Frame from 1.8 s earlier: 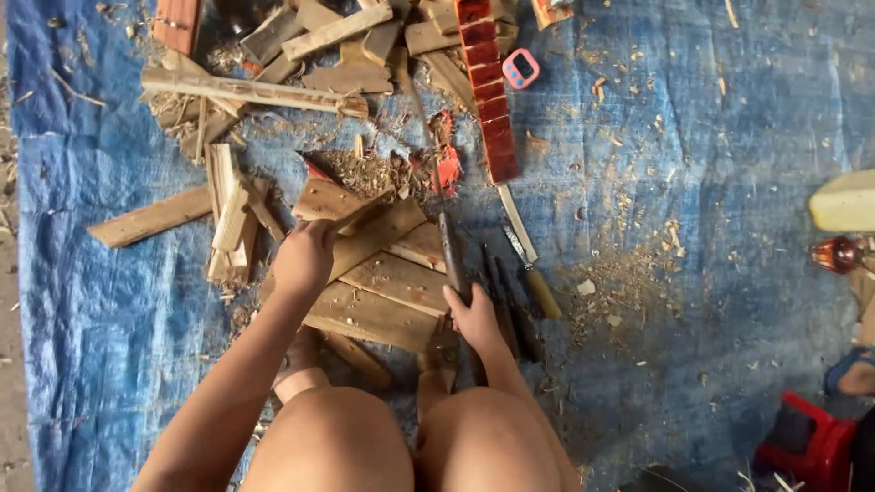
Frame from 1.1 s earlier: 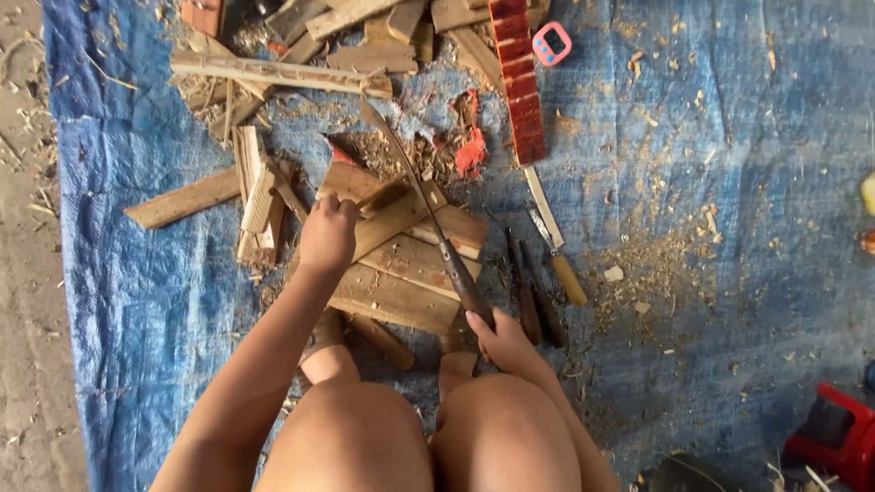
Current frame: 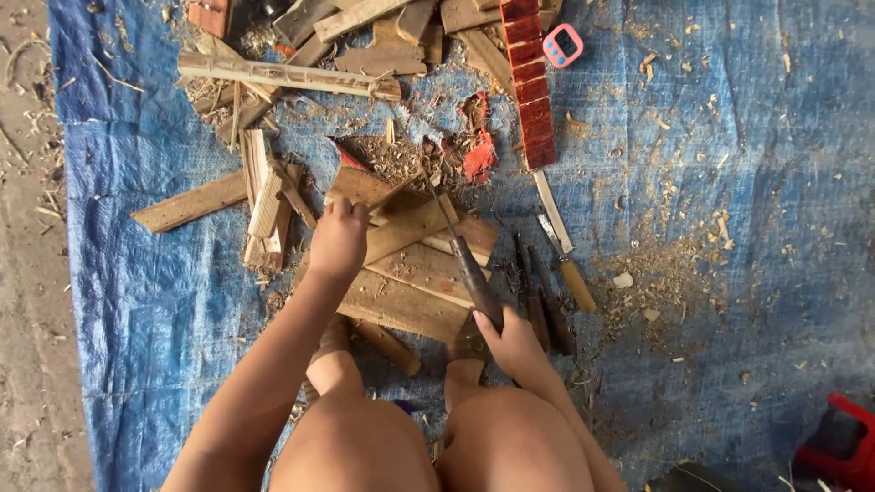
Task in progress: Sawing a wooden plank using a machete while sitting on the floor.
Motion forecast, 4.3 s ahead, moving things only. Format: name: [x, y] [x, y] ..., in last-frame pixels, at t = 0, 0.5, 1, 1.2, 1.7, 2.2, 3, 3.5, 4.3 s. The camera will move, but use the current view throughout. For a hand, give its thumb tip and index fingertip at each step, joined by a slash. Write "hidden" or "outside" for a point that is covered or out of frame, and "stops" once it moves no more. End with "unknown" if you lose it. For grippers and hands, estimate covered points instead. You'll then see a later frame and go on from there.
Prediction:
long-handled hooked machete: [459, 246] [458, 247] [449, 252] [443, 249] [450, 240] [444, 235] [455, 257] [463, 241] [457, 250]
right hand: [480, 313]/[494, 320] [478, 318]/[485, 321] [474, 319]/[485, 322] [470, 317]/[481, 323] [476, 309]/[492, 308] [474, 309]/[491, 306] [484, 328]/[484, 346] [485, 315]/[497, 317] [488, 309]/[485, 338]

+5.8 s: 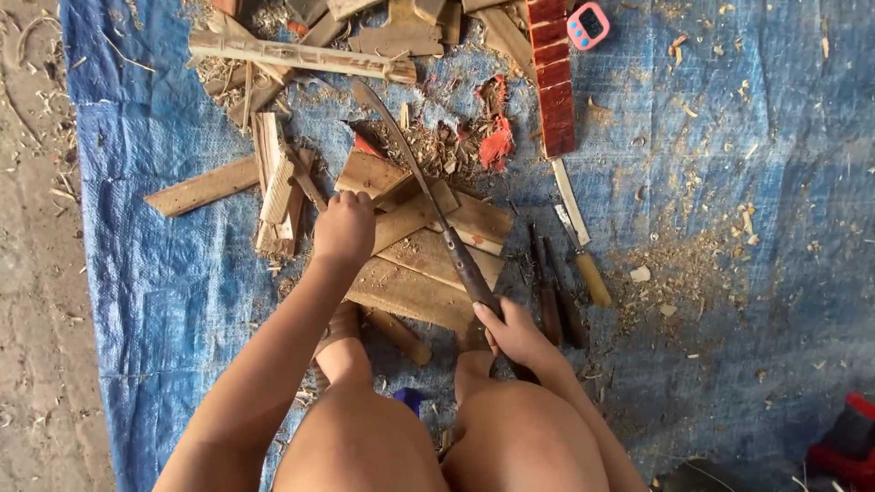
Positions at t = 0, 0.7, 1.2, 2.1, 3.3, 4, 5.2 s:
long-handled hooked machete: [450, 235] [481, 216] [452, 249] [452, 238] [457, 252] [473, 254] [456, 246]
left hand: [362, 213]/[358, 209] [368, 208]/[365, 207] [372, 204]/[368, 207] [376, 206]/[370, 209] [375, 202]/[372, 211] [381, 203]/[373, 210] [394, 203]/[374, 207]
right hand: [480, 306]/[487, 309] [500, 310]/[496, 314] [483, 318]/[483, 342] [479, 310]/[489, 312] [481, 323]/[487, 334] [492, 305]/[525, 291] [492, 297]/[482, 337]

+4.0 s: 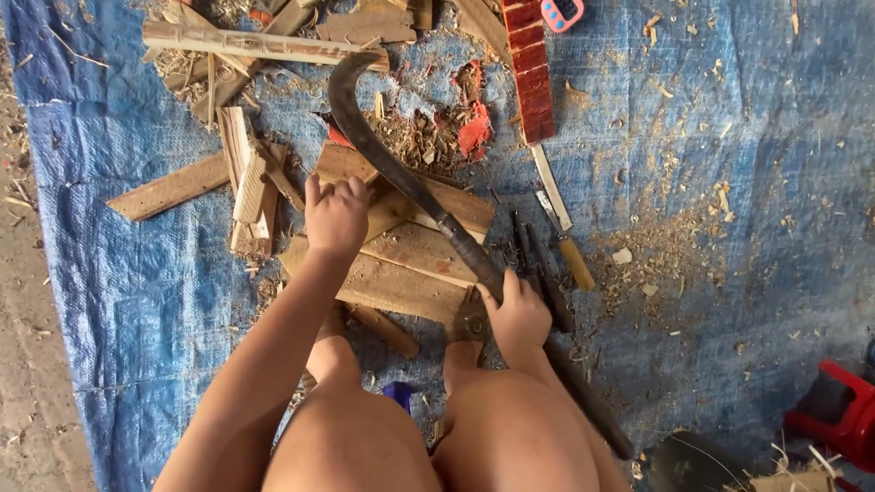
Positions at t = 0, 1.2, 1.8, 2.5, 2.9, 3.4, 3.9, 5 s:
long-handled hooked machete: [458, 238] [441, 231] [465, 204] [440, 231] [472, 204] [436, 229] [462, 235] [438, 227]
right hand: [479, 288]/[511, 272] [480, 280]/[471, 320] [493, 282]/[491, 299] [480, 284]/[473, 320] [496, 275]/[490, 301] [470, 294]/[488, 299] [483, 280]/[515, 275] [476, 282]/[473, 317]

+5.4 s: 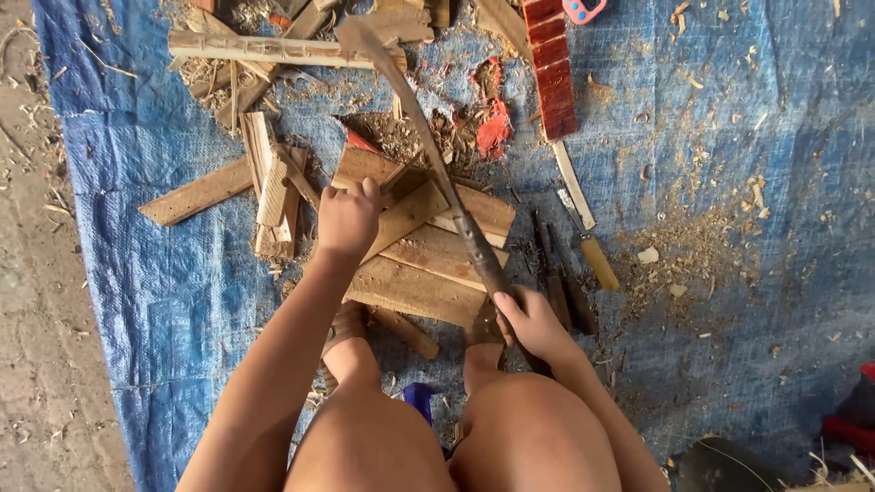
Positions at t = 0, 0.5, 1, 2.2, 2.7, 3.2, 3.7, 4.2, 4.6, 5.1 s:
long-handled hooked machete: [462, 219] [451, 224] [448, 229] [448, 223] [470, 203] [453, 223] [452, 217] [451, 220] [453, 232] [487, 196]
right hand: [498, 291]/[499, 322] [488, 291]/[496, 307] [487, 282]/[480, 312] [480, 274]/[499, 288] [494, 274]/[514, 266] [478, 273]/[496, 294] [483, 272]/[495, 293] [483, 288]/[507, 301] [485, 278]/[491, 309] [505, 272]/[509, 266]

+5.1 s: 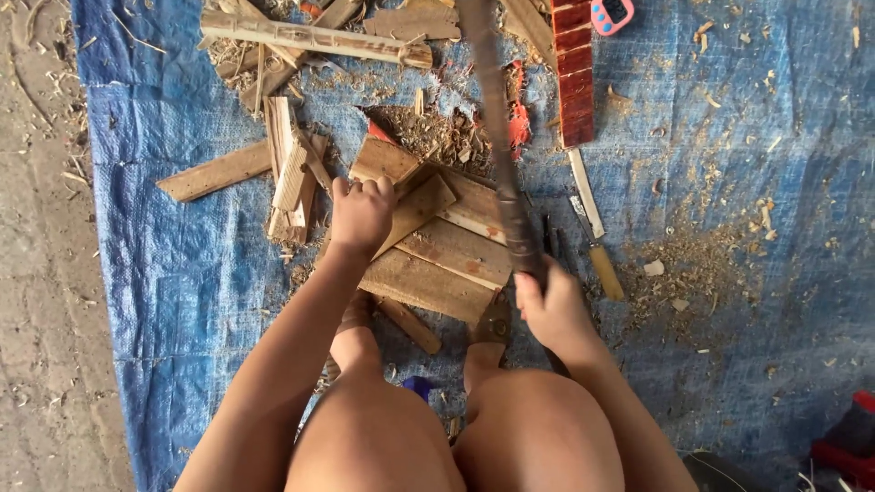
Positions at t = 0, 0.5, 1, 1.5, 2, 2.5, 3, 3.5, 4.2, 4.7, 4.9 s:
long-handled hooked machete: [509, 198] [465, 224] [474, 226] [500, 239] [482, 237] [465, 221] [473, 232] [468, 228] [464, 233] [468, 237] [487, 215]
left hand: [382, 193]/[380, 198] [380, 193]/[381, 199] [377, 201]/[382, 204] [390, 203]/[392, 206] [393, 203]/[390, 205] [394, 200]/[377, 202] [395, 215]/[379, 212] [393, 208]/[377, 208] [402, 208]/[384, 211] stops
right hand: [520, 276]/[523, 271] [492, 286]/[518, 294] [494, 282]/[529, 285] [507, 266]/[541, 258] [494, 278]/[514, 261] [494, 274]/[500, 283] [509, 287]/[511, 295] [496, 287]/[513, 285] [483, 299]/[500, 306] [496, 295]/[498, 302] [508, 289]/[518, 286]

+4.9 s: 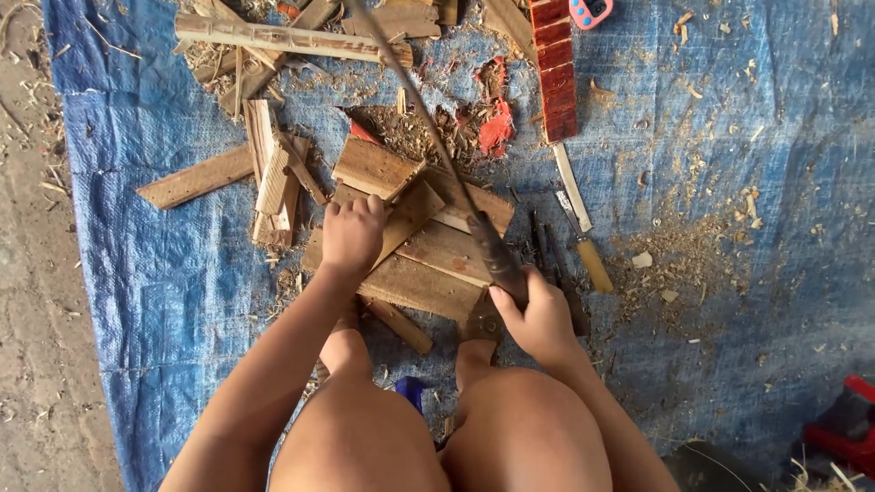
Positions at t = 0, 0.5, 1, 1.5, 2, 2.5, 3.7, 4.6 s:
long-handled hooked machete: [474, 212] [465, 234] [466, 241] [506, 209] [459, 234] [456, 231] [454, 229] [463, 207]
right hand: [498, 286]/[509, 282] [488, 292]/[503, 299] [490, 294]/[495, 317] [513, 286]/[522, 282] [479, 290]/[496, 301] [487, 274]/[483, 308] [478, 278]/[486, 304] [484, 271]/[490, 282]

